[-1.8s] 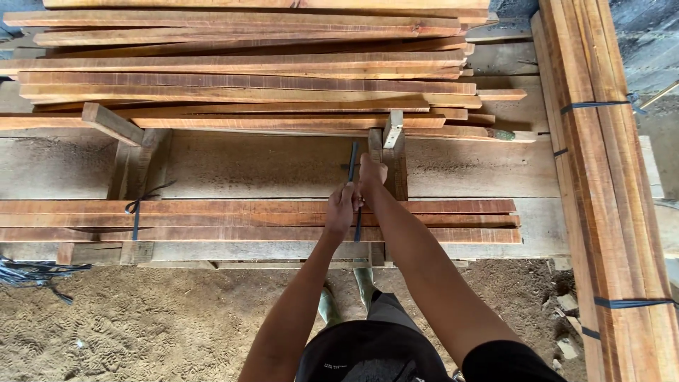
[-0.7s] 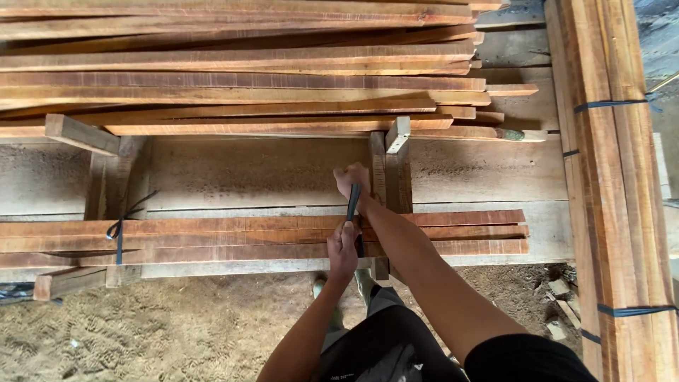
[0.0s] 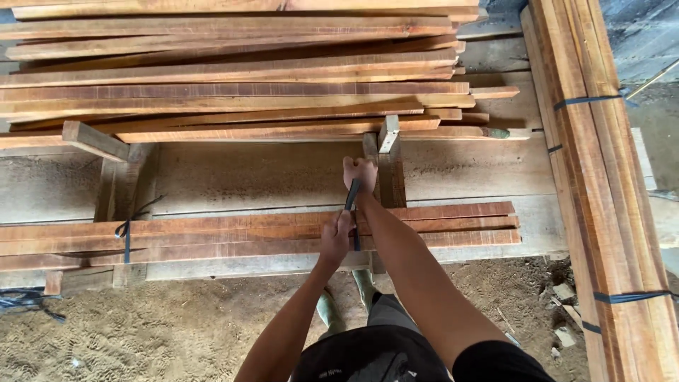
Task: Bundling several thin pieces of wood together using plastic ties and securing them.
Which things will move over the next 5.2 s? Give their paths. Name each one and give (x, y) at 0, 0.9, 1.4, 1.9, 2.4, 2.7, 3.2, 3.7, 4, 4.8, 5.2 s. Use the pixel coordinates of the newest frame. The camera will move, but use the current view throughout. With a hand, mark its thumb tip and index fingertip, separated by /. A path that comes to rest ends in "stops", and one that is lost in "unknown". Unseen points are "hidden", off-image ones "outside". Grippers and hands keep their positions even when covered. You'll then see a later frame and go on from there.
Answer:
left hand: (344, 209)/(352, 229) (340, 204)/(351, 225) (346, 206)/(356, 224) (338, 201)/(348, 219) (341, 208)/(351, 226) (345, 207)/(353, 225) (345, 207)/(357, 219) (341, 203)/(348, 223) (340, 201)/(345, 220) (340, 183)/(340, 196) (338, 182)/(342, 199)
right hand: (351, 160)/(357, 172) (347, 163)/(351, 174) (332, 169)/(344, 169) (339, 167)/(348, 180) (337, 164)/(347, 176) (329, 170)/(337, 178) (340, 164)/(349, 175) (329, 170)/(337, 182) (327, 167)/(336, 177) (372, 217)/(368, 214) (363, 229)/(363, 222)

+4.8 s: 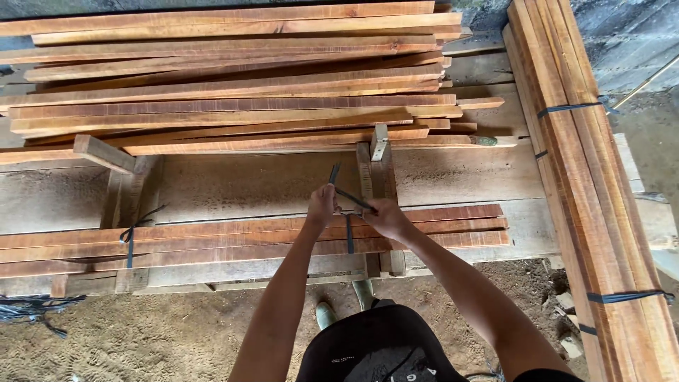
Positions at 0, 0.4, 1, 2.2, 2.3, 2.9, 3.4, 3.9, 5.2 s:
left hand: (333, 185)/(333, 197) (331, 184)/(336, 201) (343, 210)/(340, 219) (357, 210)/(352, 204) (356, 210)/(348, 203) (352, 206)/(346, 211) (353, 206)/(345, 210) (349, 216)/(334, 210) (345, 214)/(343, 212)
right hand: (364, 216)/(360, 213) (355, 228)/(356, 222) (360, 226)/(354, 219) (370, 194)/(369, 207) (361, 188)/(360, 203) (353, 209)/(354, 193) (352, 216)/(344, 205) (356, 212)/(350, 203) (350, 211)/(353, 212)

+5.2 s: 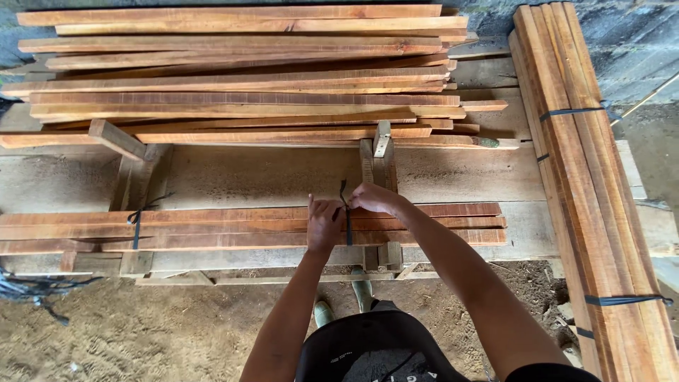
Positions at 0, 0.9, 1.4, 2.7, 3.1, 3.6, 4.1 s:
dark plastic tie: (347, 211) (351, 212) (350, 211) (346, 213) (348, 214) (349, 214) (350, 233)
left hand: (344, 209)/(342, 207) (347, 207)/(343, 209) (345, 217)/(342, 215) (342, 211)/(340, 216) (342, 212)/(342, 221) (347, 213)/(345, 224) (306, 218)/(313, 211)
right hand: (349, 207)/(352, 208) (352, 204)/(354, 209) (355, 199)/(354, 200) (346, 182)/(360, 197) (342, 185)/(349, 190) (340, 183)/(344, 189) (332, 190)/(337, 189)

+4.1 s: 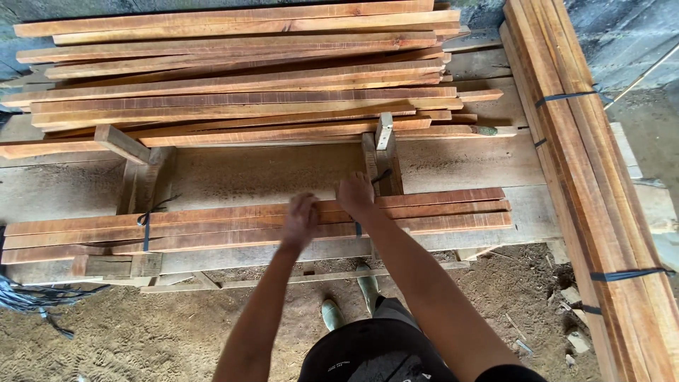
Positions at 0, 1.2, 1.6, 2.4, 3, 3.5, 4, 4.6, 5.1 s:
bundle of thin reddish wood strips: (251, 225) (257, 225) (259, 225) (247, 232) (236, 233) (242, 226) (246, 201) (254, 192) (250, 193)
dark plastic tie: (358, 225) (376, 199) (376, 199) (376, 199) (376, 199) (374, 199) (374, 184) stops
left hand: (316, 211)/(322, 203) (299, 216)/(288, 197) (301, 220)/(289, 199) (230, 257)/(226, 214) (185, 258)/(171, 216) (187, 242)/(186, 209) (189, 210)/(172, 182) (224, 207)/(218, 173) (190, 214)/(182, 185)
right hand: (339, 182)/(344, 182) (332, 213)/(343, 200) (334, 213)/(343, 198) (224, 242)/(245, 210) (296, 252)/(291, 208) (291, 247)/(297, 203) (299, 207)/(313, 174) (275, 208)/(260, 172) (292, 208)/(290, 176)

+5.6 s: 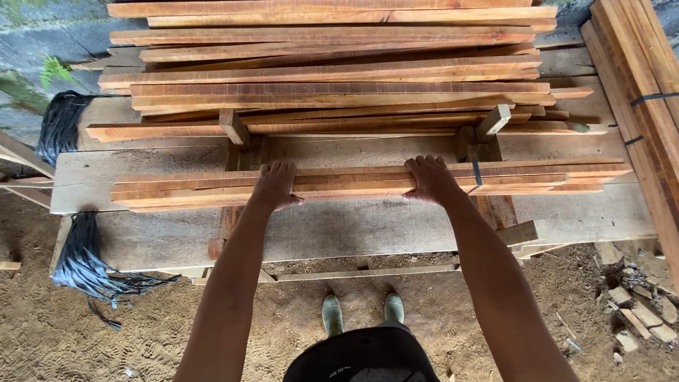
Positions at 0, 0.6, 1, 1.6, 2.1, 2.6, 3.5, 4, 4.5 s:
dark plastic tie: (477, 175) (474, 179) (467, 178) (457, 177) (447, 179) (445, 179) (450, 179) (451, 178) (454, 174)
left hand: (296, 203)/(291, 175) (326, 198)/(312, 170) (395, 202)/(377, 172) (400, 199)/(380, 169) (396, 201)/(375, 172) (458, 196)/(456, 164) (456, 197)/(459, 163) (454, 196)/(457, 163) (403, 196)/(400, 163)
right hand: (409, 198)/(408, 167) (406, 200)/(408, 166) (411, 200)/(412, 170) (525, 194)/(519, 156) (545, 196)/(542, 166) (545, 195)/(550, 154) (512, 196)/(525, 161) (504, 190)/(521, 160) (500, 193)/(512, 157)

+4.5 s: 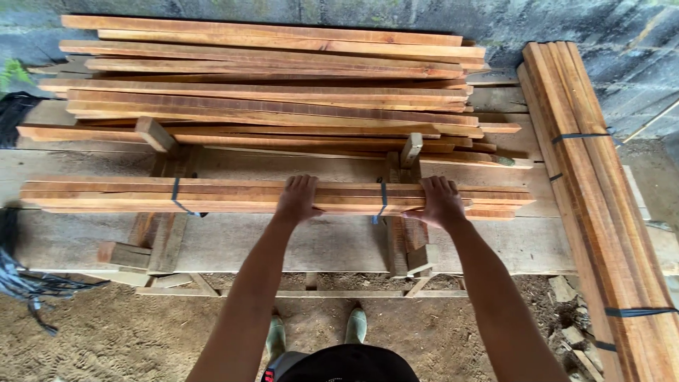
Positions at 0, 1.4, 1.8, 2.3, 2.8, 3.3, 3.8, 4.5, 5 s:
bundle of thin reddish wood strips: (279, 197) (282, 200) (279, 198) (270, 198) (272, 203) (240, 203) (231, 205) (220, 206) (246, 202)
dark plastic tie: (383, 197) (377, 199) (371, 198) (360, 198) (347, 202) (298, 203) (283, 206) (269, 208) (300, 204)
left hand: (318, 215)/(315, 183) (228, 213)/(223, 185) (223, 210)/(221, 183) (217, 212)/(217, 183) (147, 215)/(141, 182) (112, 213)/(91, 185) (112, 214)/(95, 187) outside/(35, 171) (24, 192)/(62, 180)
right hand: (409, 218)/(422, 183) (297, 217)/(298, 188) (293, 215)/(299, 189) (276, 212)/(291, 188) (238, 217)/(254, 188) (162, 214)/(181, 186) (163, 215)/(183, 190) (157, 215)/(180, 188) (167, 213)/(185, 185)

